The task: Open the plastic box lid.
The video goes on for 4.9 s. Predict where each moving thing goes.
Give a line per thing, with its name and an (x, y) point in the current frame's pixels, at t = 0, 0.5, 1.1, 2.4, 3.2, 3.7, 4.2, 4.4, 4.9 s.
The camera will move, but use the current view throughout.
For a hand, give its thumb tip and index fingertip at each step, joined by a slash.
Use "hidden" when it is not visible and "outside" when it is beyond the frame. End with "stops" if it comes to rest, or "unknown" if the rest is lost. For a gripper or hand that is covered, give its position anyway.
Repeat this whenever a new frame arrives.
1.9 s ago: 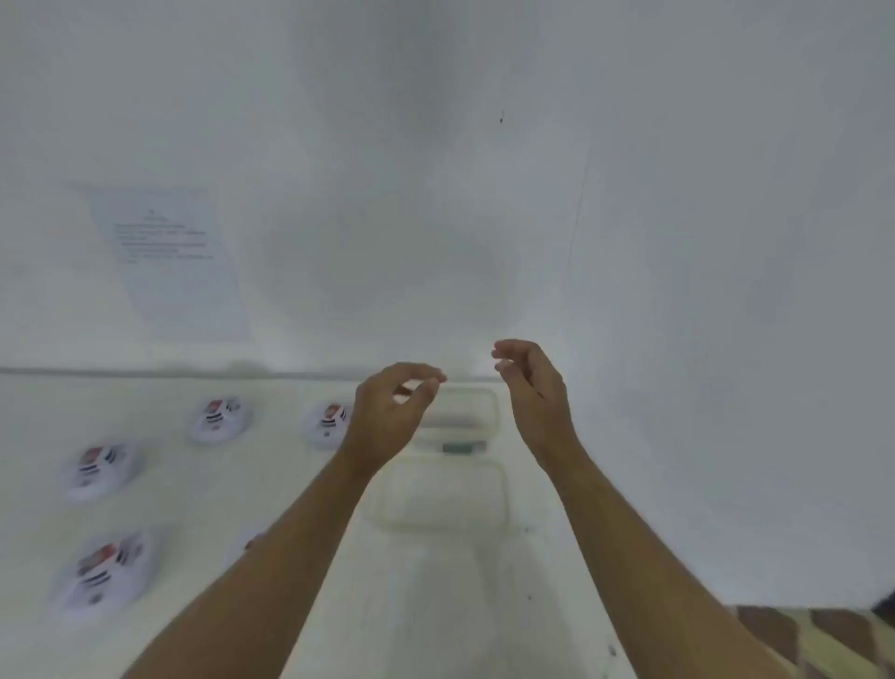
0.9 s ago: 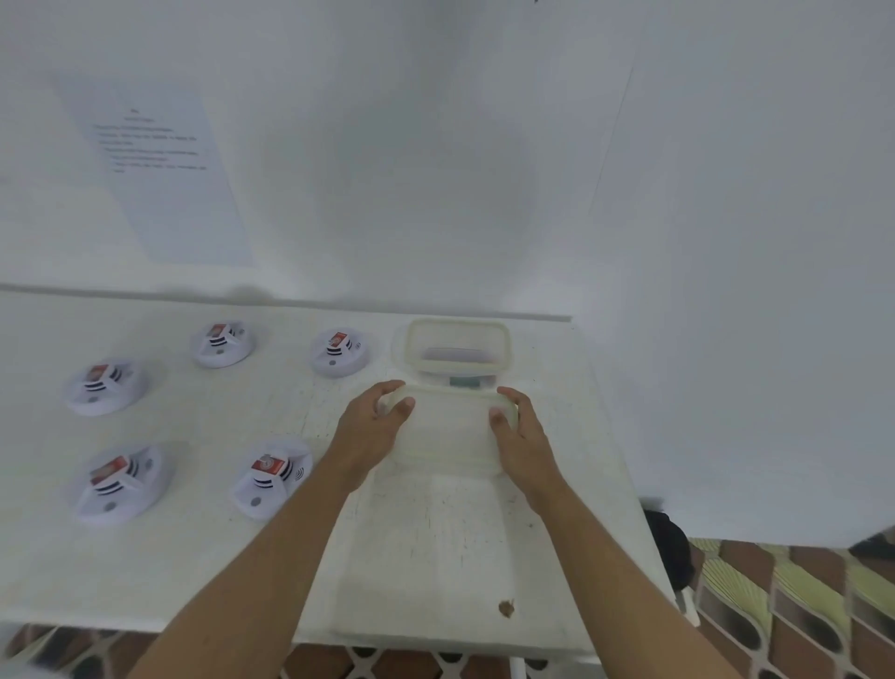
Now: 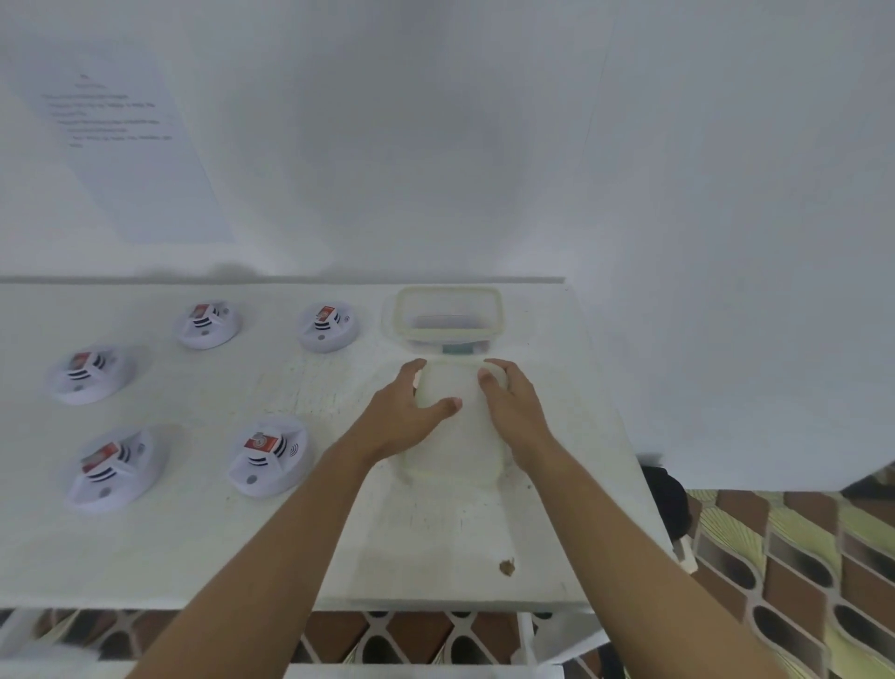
clear lid with green rim: (454, 417) (455, 420) (459, 429) (456, 408) (447, 415) (446, 414) (457, 404) (452, 395) (445, 385)
clear plastic box: (454, 430) (455, 432) (459, 441) (456, 422) (447, 427) (446, 425) (457, 416) (443, 397) (443, 397)
left hand: (456, 392)/(428, 362) (446, 375)/(443, 365) (457, 383)/(450, 359) (446, 383)/(438, 362) (449, 372)/(431, 351) (451, 374)/(429, 347) (436, 379)/(394, 366) (425, 380)/(392, 385) (419, 365)/(382, 367)
right hand: (488, 369)/(483, 362) (486, 370)/(479, 363) (478, 354)/(461, 366) (493, 375)/(497, 361) (485, 372)/(487, 353) (483, 373)/(483, 355) (508, 370)/(502, 360) (510, 386)/(515, 366) (496, 384)/(511, 374)

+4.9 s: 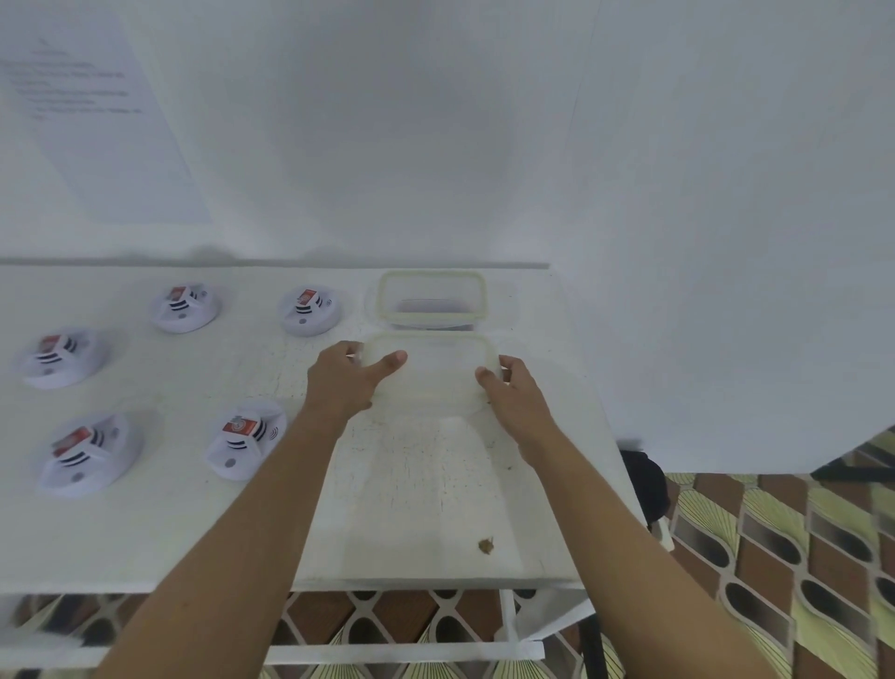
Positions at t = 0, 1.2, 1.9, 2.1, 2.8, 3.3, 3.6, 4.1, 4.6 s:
clear lid with green rim: (428, 368) (410, 460) (415, 475) (421, 481) stops
left hand: (401, 348)/(364, 351) (345, 446)/(337, 415) (360, 434)/(364, 420) (392, 398)/(400, 388) (397, 287)/(385, 279) (407, 271)/(395, 283) (404, 270)/(394, 278) (441, 271)/(415, 268) (447, 258)/(441, 257)
right hand: (478, 366)/(494, 357) (471, 464)/(473, 421) (478, 459)/(479, 432) (487, 429)/(487, 427) (470, 292)/(474, 273) (477, 276)/(476, 272) (475, 276)/(475, 272) (477, 262)/(484, 256) (471, 269)/(478, 266)

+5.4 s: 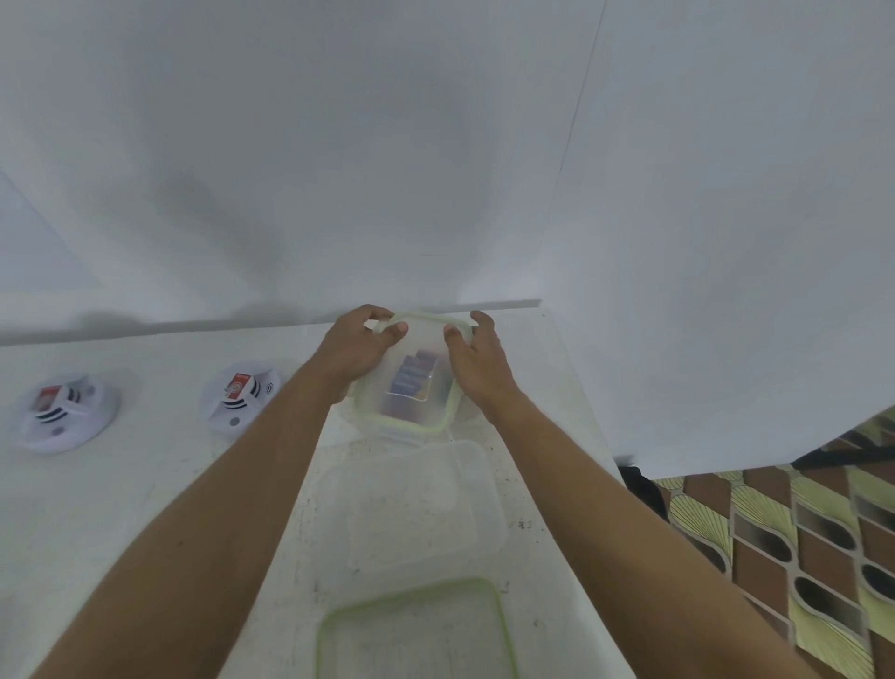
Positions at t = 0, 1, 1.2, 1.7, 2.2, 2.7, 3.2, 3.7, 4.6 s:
clear lid with green rim: (413, 372) (402, 359) (401, 359) (408, 364) (415, 370) (415, 370) (417, 371) (414, 367) (393, 367)
left hand: (405, 319)/(394, 317) (374, 329)/(362, 325) (373, 328)/(362, 327) (394, 344)/(365, 320) (406, 338)/(382, 315) (411, 336)/(405, 316) (404, 330)/(392, 297) (396, 322)/(368, 310) (350, 360)/(321, 368)
right hand: (451, 325)/(472, 310) (431, 345)/(454, 315) (428, 347)/(452, 317) (439, 339)/(473, 308) (442, 340)/(450, 326) (439, 341)/(456, 322) (439, 339)/(456, 321) (462, 345)/(483, 324) (458, 357)/(470, 344)

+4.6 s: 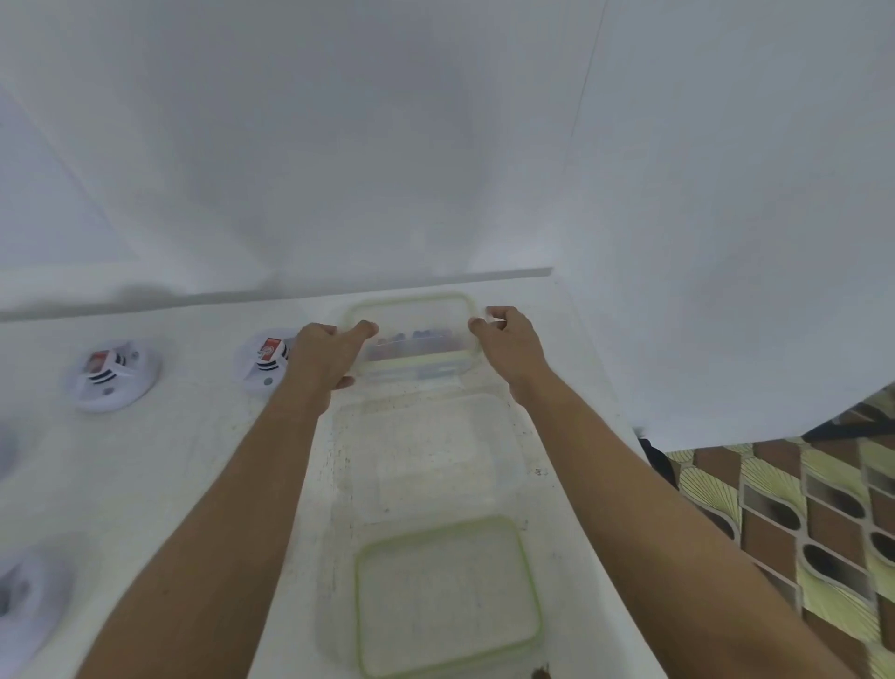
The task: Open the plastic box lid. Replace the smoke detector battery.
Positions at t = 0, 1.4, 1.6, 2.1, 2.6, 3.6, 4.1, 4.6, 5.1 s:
clear lid with green rim: (414, 326) (451, 519) (456, 585) (447, 606) (425, 624) stops
white round smoke detector: hidden (204, 592) (204, 592) (204, 592) (204, 592) (230, 551) (180, 557) (208, 548) (240, 525)
white mounting plate: hidden hidden hidden hidden hidden hidden (146, 566) (190, 553) (224, 525)
left hand: (373, 322)/(345, 332) (357, 505)/(335, 471) (360, 562)/(355, 538) (365, 581)/(337, 553) (297, 589)/(301, 563) (122, 637)/(144, 558) (105, 579)/(144, 550) (148, 563)/(172, 526) (213, 590)/(218, 490)
right hand: (475, 317)/(486, 307) (535, 480)/(528, 423) (535, 539)/(522, 477) (526, 576)/(512, 510) (448, 607)/(431, 538) (219, 610)/(226, 486) (121, 646)/(202, 494) (200, 641)/(211, 501) (256, 595)/(247, 469)

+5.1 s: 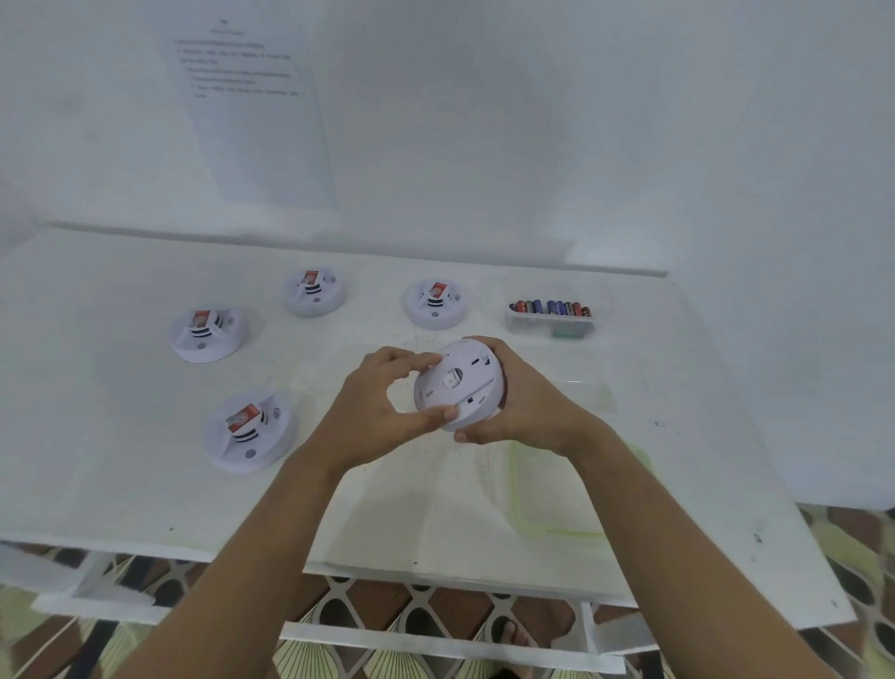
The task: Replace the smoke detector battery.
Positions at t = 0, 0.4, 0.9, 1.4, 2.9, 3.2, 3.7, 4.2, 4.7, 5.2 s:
white round smoke detector: (460, 384) (464, 376) (464, 371) (465, 362) (404, 377) (410, 405) (442, 406) (521, 382) (610, 329) (660, 328)
white mounting plate: (456, 378) (456, 373) (426, 367) (388, 406) (379, 409) stops
black AA battery: hidden hidden (467, 360) (472, 352) (390, 383) (393, 410) (421, 408) (504, 384) (567, 315) (602, 395)
blue and yellow AA battery: hidden hidden (477, 357) (483, 349) (384, 392) (382, 410) (410, 408) (489, 388) (583, 322) (637, 319)
left hand: (456, 412)/(445, 359) (459, 400)/(443, 357) (432, 389)/(415, 360) (395, 428)/(367, 398) (370, 370)/(370, 360) (378, 380)/(379, 374) (400, 381)/(413, 381) (486, 350)/(497, 359) (551, 303)/(546, 292) (609, 391)/(598, 378)
right hand: (462, 438)/(460, 352) (463, 429)/(462, 339) (458, 422)/(465, 334) (450, 415)/(473, 329) (421, 385)/(437, 347) (417, 461)/(414, 359) (436, 468)/(438, 368) (516, 438)/(517, 339) (591, 378)/(621, 305) (638, 370)/(674, 302)

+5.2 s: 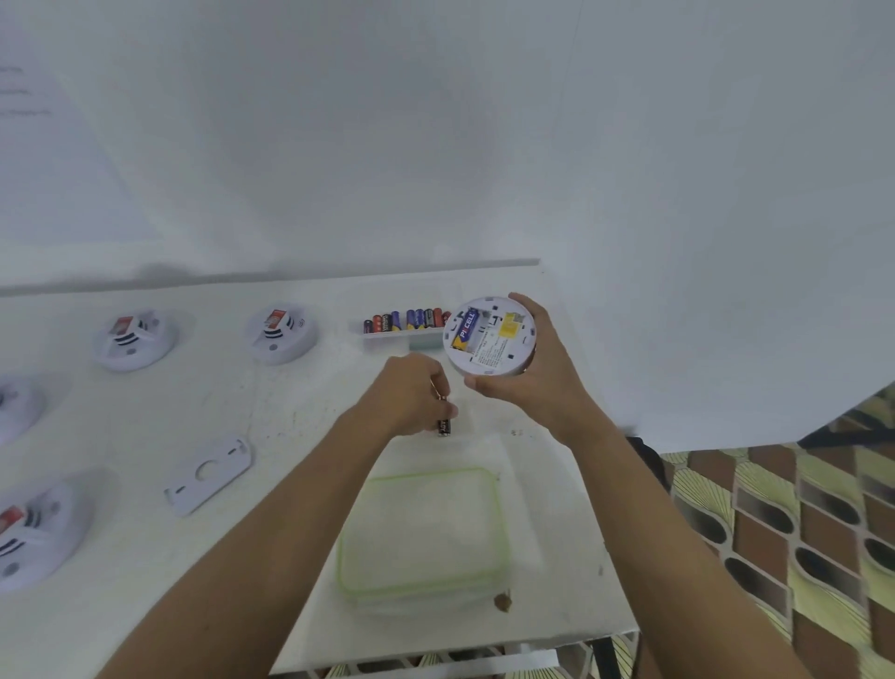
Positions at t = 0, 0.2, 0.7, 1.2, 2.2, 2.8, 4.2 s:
white round smoke detector: (489, 336) (500, 339) (499, 343) (495, 342) (494, 345) (485, 340) (504, 288)
black AA battery: (443, 417) (447, 414) (463, 412) stops
blue and yellow AA battery: (466, 329) (475, 334) (473, 340) (468, 342) (470, 348) (447, 330) (454, 415)
left hand: (455, 408)/(444, 396) (462, 399)/(452, 391) (446, 340)/(458, 317) (468, 360)/(468, 341) (475, 376)/(467, 342) (416, 330)/(431, 324) (423, 307)/(425, 306)
right hand: (471, 386)/(504, 304) (485, 389)/(511, 310) (491, 397)/(502, 310) (499, 393)/(491, 308) (501, 398)/(490, 312) (486, 394)/(486, 305) (490, 330)/(512, 263)

